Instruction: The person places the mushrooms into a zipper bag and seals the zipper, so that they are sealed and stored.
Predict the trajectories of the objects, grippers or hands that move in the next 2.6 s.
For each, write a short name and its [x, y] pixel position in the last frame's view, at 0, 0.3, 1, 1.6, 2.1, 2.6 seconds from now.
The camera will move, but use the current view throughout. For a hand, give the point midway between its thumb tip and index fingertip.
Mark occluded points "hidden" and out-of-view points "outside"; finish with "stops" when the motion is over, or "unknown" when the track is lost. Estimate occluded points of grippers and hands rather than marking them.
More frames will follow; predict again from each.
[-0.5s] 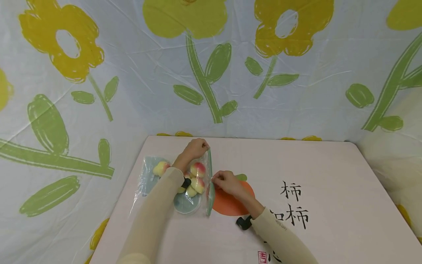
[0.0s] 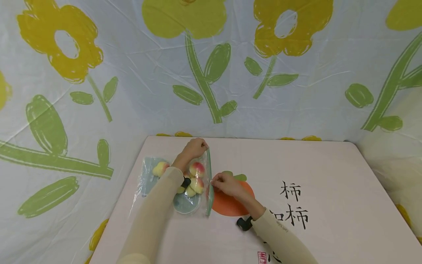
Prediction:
right hand: [213, 185] [213, 188] [213, 193] [212, 199] [212, 205] [214, 213]

